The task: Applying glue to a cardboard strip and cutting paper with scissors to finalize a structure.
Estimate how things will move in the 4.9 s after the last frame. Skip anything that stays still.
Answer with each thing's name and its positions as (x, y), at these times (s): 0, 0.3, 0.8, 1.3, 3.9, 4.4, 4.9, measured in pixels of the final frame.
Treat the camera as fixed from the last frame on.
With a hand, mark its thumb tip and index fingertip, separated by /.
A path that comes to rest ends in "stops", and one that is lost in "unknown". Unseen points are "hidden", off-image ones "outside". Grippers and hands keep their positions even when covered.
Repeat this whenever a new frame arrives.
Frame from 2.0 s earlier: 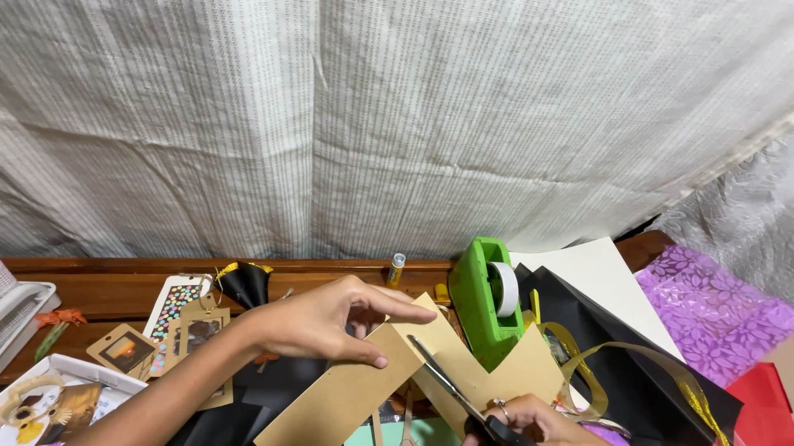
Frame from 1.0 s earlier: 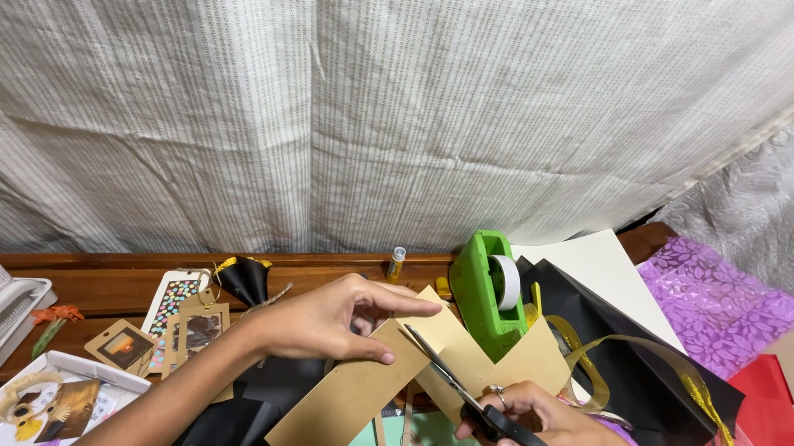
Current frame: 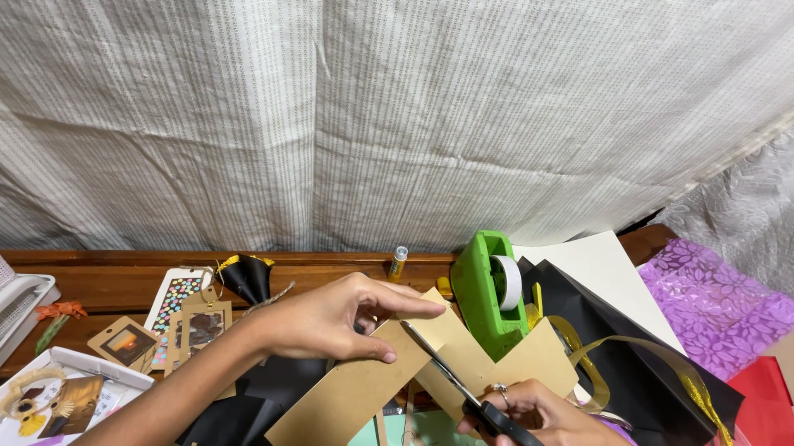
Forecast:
rectangular tan cardboard strip: (349, 395) (350, 394) (356, 396) (349, 399) (371, 287) (365, 321) (380, 340)
notched tan cardboard sheet: (496, 372) (496, 371) (496, 370) (492, 368) hidden (472, 435) (472, 435)
left hand: (397, 357)/(443, 312) (396, 357)/(442, 313) (403, 365)/(446, 314) (397, 368)/(436, 317) (337, 193)/(416, 218) (311, 237)/(434, 254) (363, 292)/(462, 271)
right hand: (494, 441)/(471, 430) (489, 442)/(468, 429) (483, 441)/(463, 433) (476, 436)/(461, 435) unknown

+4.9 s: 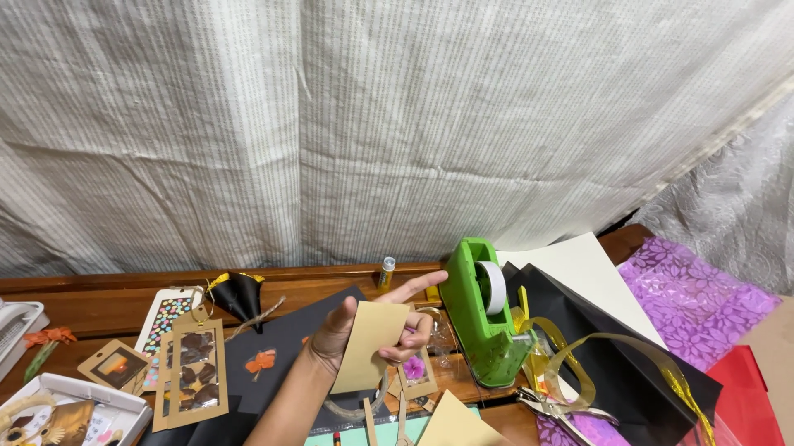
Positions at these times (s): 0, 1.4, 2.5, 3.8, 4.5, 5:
rectangular tan cardboard strip: (370, 346) (389, 324) (380, 316) (380, 332) (375, 333) (387, 316)
left hand: (351, 300)/(446, 276) (420, 309)/(408, 295) (344, 249)/(415, 258) (384, 259)/(416, 294) (368, 244)/(397, 291) (314, 238)/(387, 231)
right hand: (477, 442)/outside (414, 285)/(414, 290) (399, 360)/(399, 361) (380, 369)/(372, 348) (388, 354)/(402, 375) (405, 339)/(393, 342)

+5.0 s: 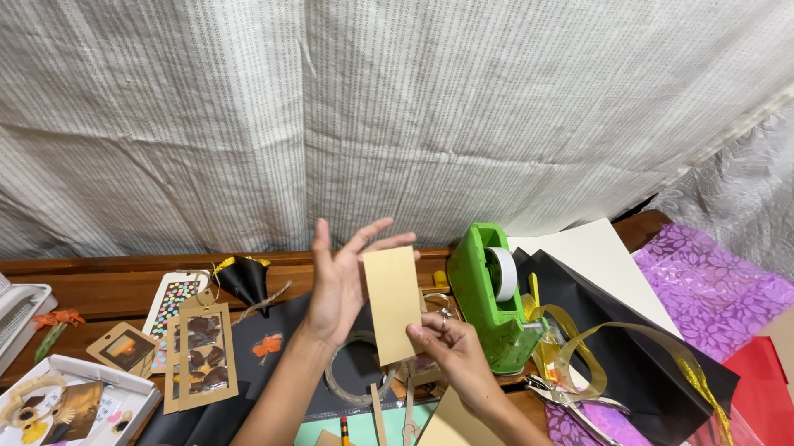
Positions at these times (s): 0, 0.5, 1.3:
rectangular tan cardboard strip: (393, 305) (410, 281) (384, 422)
left hand: (317, 224)/(394, 217) (404, 269)/(406, 260) (392, 269)/(400, 277)
right hand: (411, 328)/(400, 331) (426, 317)/(419, 324) (423, 441)/outside

